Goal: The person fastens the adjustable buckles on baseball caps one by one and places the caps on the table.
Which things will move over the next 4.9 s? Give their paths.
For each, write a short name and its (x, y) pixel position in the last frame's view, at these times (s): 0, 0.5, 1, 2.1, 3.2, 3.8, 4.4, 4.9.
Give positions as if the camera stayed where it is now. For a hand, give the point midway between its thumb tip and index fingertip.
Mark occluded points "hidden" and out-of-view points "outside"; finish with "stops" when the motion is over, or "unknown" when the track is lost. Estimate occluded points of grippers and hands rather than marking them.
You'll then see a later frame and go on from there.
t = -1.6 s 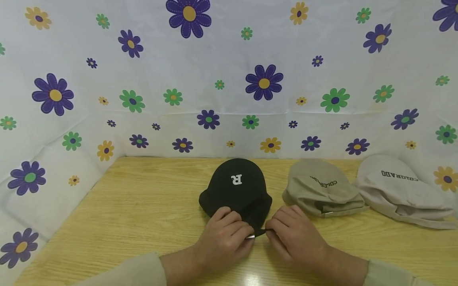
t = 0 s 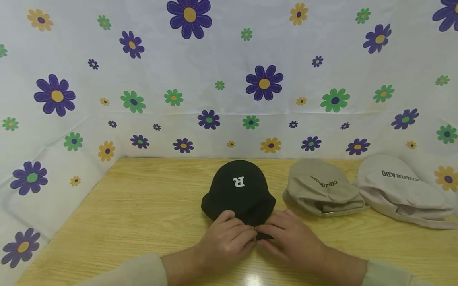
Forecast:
black baseball cap with white R: (238, 195) (238, 195) (239, 194) (240, 194) (243, 195) (246, 198) stops
right hand: (248, 230) (250, 232) (252, 229) (257, 228) (249, 227) (252, 221) (252, 229) (253, 229)

